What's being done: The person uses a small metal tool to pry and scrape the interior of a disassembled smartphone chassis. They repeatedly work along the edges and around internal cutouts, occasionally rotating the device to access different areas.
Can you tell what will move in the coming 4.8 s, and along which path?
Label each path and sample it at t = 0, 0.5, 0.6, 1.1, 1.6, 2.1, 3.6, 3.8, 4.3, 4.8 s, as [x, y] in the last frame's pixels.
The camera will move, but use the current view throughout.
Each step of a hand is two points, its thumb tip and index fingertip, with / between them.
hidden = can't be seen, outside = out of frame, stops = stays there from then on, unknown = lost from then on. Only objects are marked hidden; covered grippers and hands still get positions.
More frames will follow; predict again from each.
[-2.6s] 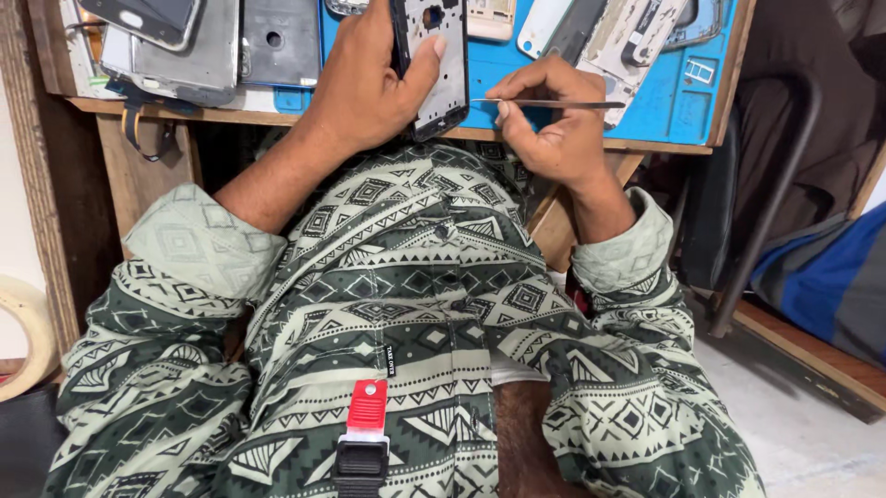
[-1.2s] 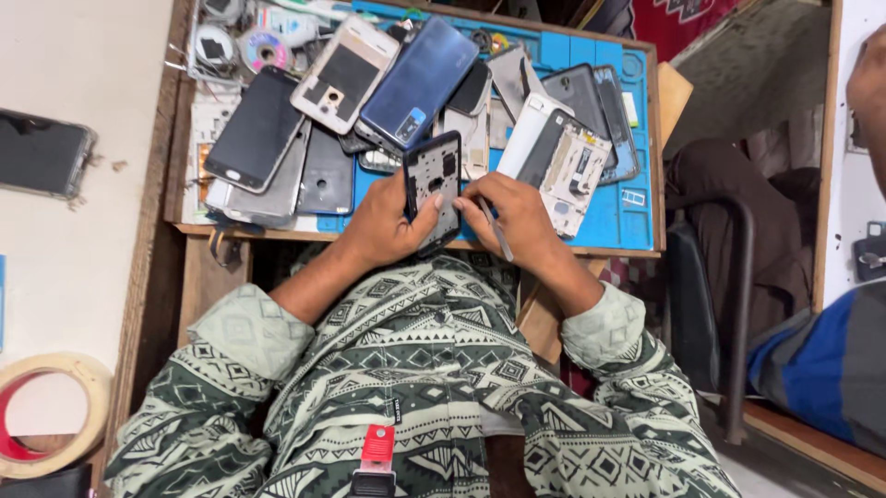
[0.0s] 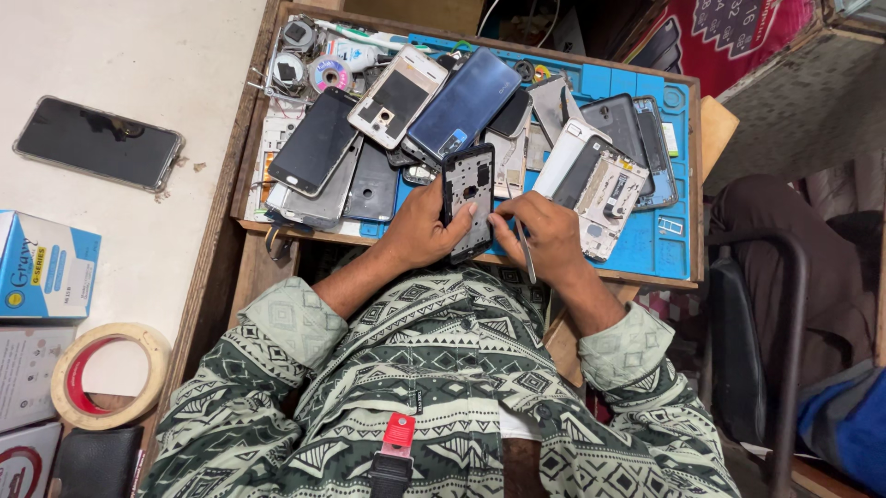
thin metal pry tool: [523, 246] [517, 237] [518, 238] [533, 248] [557, 250] [523, 260] [509, 245] [511, 229] [523, 260] [523, 257]
left hand: [473, 208]/[471, 180] [473, 208]/[471, 179] [474, 208]/[472, 179] [472, 204]/[470, 175] [467, 216]/[446, 157] [461, 213]/[436, 163] [458, 213]/[450, 191] stops
right hand: [493, 218]/[502, 212] [496, 214]/[502, 210] [495, 213]/[502, 210] [516, 207]/[524, 213] [543, 221]/[542, 210] [507, 250]/[504, 239] [491, 227]/[499, 232] [491, 216]/[501, 222] [497, 240]/[507, 250] [497, 242]/[506, 249]

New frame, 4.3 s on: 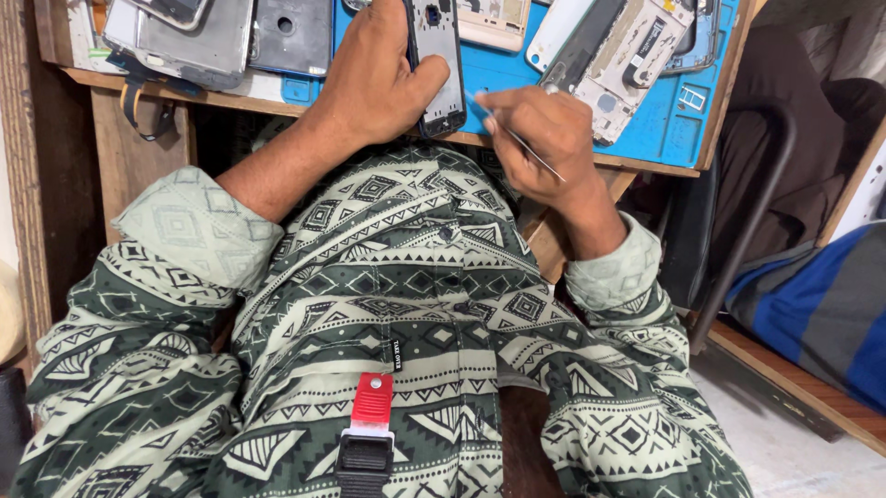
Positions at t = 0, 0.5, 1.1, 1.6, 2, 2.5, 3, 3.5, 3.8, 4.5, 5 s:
black and silver phone chassis: [436, 48] [438, 52] [429, 52] [430, 57] [434, 46] [450, 61] [438, 52] [463, 49] [488, 81] [447, 41] [449, 46]
thin metal pry tool: [523, 142] [523, 138] [511, 123] [503, 83] [522, 160] [524, 92] [521, 161] [548, 110] [554, 102] [560, 112] [549, 134]
left hand: [428, 58]/[414, 19] [425, 58]/[413, 15] [426, 56]/[409, 2] [421, 61]/[407, 1] [429, 48]/outside [447, 82]/outside [437, 73]/outside [451, 95]/outside [458, 115]/[483, 31] [454, 65]/outside [449, 51]/outside
right hand: [490, 109]/[503, 126] [489, 113]/[501, 124] [483, 96]/[498, 108] [475, 56]/[491, 67] [490, 127]/[505, 141] [498, 62]/[506, 69] [490, 145]/[499, 144] [501, 115]/[509, 124] [501, 111]/[519, 123] [519, 99]/[527, 98] [513, 118]/[525, 114]

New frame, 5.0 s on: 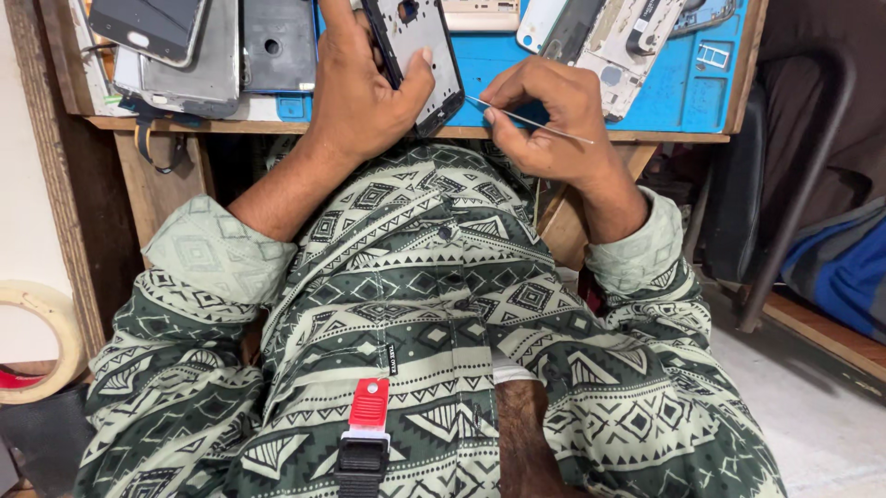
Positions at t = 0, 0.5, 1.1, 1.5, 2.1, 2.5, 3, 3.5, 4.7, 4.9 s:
black and silver phone chassis: [418, 48] [415, 44] [408, 36] [407, 35] [408, 15] [409, 21] [422, 25] [424, 30] [421, 21] [419, 19]
thin metal pry tool: [530, 122] [512, 127] [495, 75] [506, 85] [526, 93] [520, 83] [517, 83] [520, 81] [517, 77] [515, 85]
right hand: [492, 110]/[503, 105] [485, 108]/[490, 106] [465, 58]/[477, 56] [466, 60]/[480, 62] [475, 56]/[472, 32] [467, 51]/[467, 35] [465, 28]/[468, 40] [469, 23]/[470, 40] [470, 49]/[462, 21] [469, 50]/[466, 23]

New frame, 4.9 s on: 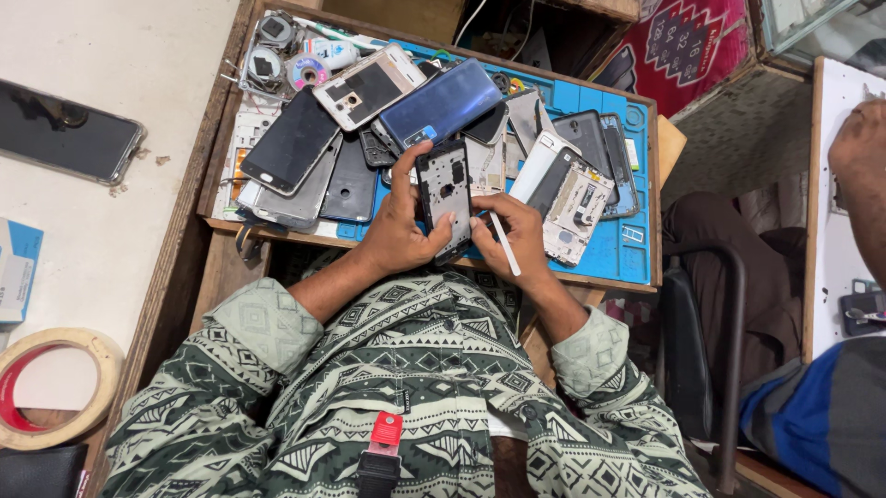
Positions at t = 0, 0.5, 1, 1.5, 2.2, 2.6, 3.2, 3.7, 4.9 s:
black and silver phone chassis: [446, 199] [447, 203] [450, 205] [448, 205] [457, 212] [456, 215] [451, 217] [457, 229] [448, 232]
thin metal pry tool: [504, 242] [489, 259] [499, 254] [517, 235] [518, 239] [513, 240] [512, 241] [514, 240] [505, 243]
left hand: [449, 216]/[421, 141] [449, 218]/[427, 142] [450, 223]/[434, 147] [451, 220]/[426, 144] [449, 214]/[436, 151] [448, 215]/[438, 153] [447, 217]/[441, 157] [449, 229]/[455, 171] [446, 225]/[445, 175]
right hand: [474, 220]/[472, 204] [470, 222]/[479, 222] [481, 212]/[486, 211] [487, 205]/[487, 193] [485, 202]/[486, 215] [481, 208]/[481, 211] [482, 226]/[478, 211] [482, 213]/[477, 214] [473, 234]/[469, 212]

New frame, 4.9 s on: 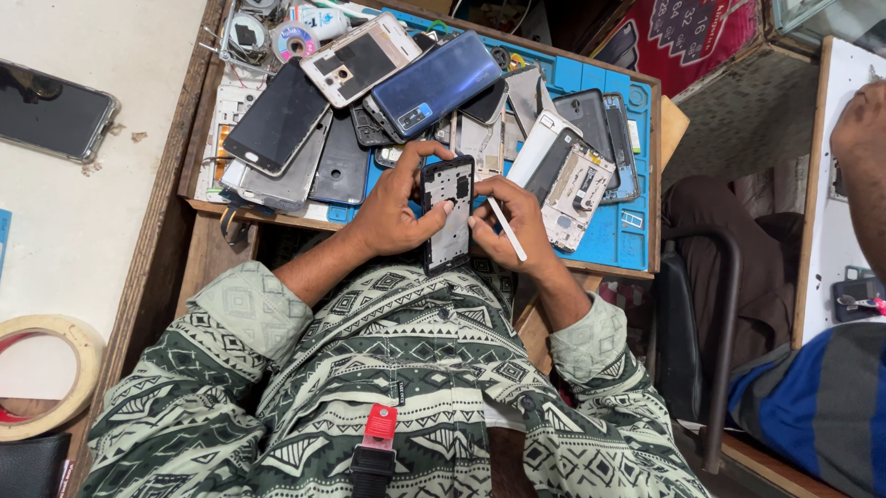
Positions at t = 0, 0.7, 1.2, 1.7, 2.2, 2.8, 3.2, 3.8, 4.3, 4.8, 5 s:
black and silver phone chassis: [447, 214] [457, 220] [445, 213] [445, 209] [455, 198] [439, 165] [441, 208] [436, 205] [424, 196] [428, 217] [427, 216]
left hand: [446, 208]/[446, 155] [469, 225]/[487, 209] [569, 421]/[612, 427] [569, 432]/[627, 421] outside/[645, 438] [532, 341]/[553, 246] [448, 193]/[443, 154] [439, 177]/[435, 142] [427, 162]/[432, 140] [439, 186]/[442, 160] [438, 183]/[441, 159]
right hand: [472, 217]/[468, 195] [472, 200]/[476, 192] [472, 201]/[478, 196] [471, 206]/[478, 201] [473, 195]/[479, 190] [477, 212]/[474, 188] [470, 208]/[471, 196] [484, 195]/[475, 183] [499, 186]/[504, 174] [490, 192]/[491, 180] [488, 192]/[488, 180]

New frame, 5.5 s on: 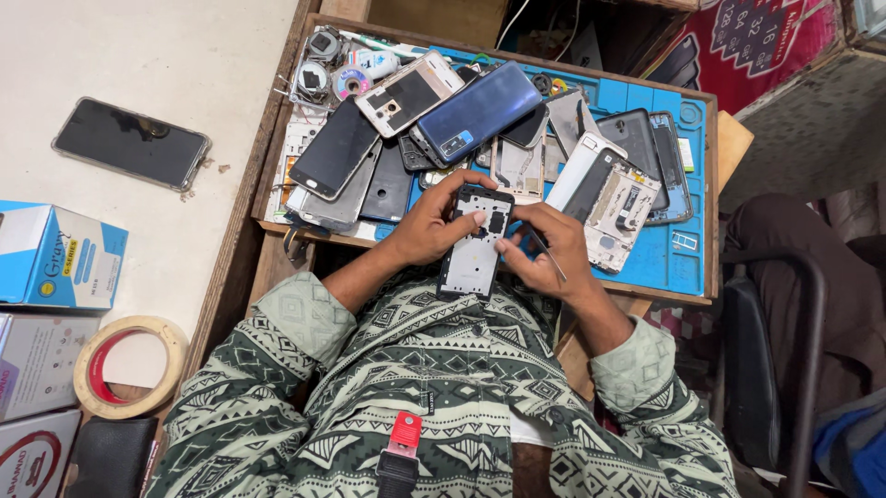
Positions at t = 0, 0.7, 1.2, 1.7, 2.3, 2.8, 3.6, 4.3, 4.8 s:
black and silver phone chassis: [475, 242] [475, 244] [477, 245] [479, 246] [478, 243] [480, 246] [475, 244] [466, 260] [466, 247]
thin metal pry tool: [545, 253] [547, 252] [547, 251] [548, 243] [543, 245] [553, 243] [557, 235] [550, 252] [543, 266]
left hand: [480, 216]/[490, 188] [479, 233]/[492, 189] [478, 240]/[495, 190] [481, 244]/[498, 192] [479, 241]/[494, 187] [479, 247]/[498, 189] [478, 238]/[486, 193] [481, 246]/[481, 227] [469, 219]/[468, 199]
right hand: [503, 240]/[509, 216] [509, 225]/[510, 230] [510, 226]/[515, 229] [514, 219]/[518, 217] [510, 229]/[514, 218] [518, 214]/[518, 218] [531, 221]/[533, 215] [525, 240]/[526, 237] [525, 250]/[520, 245]

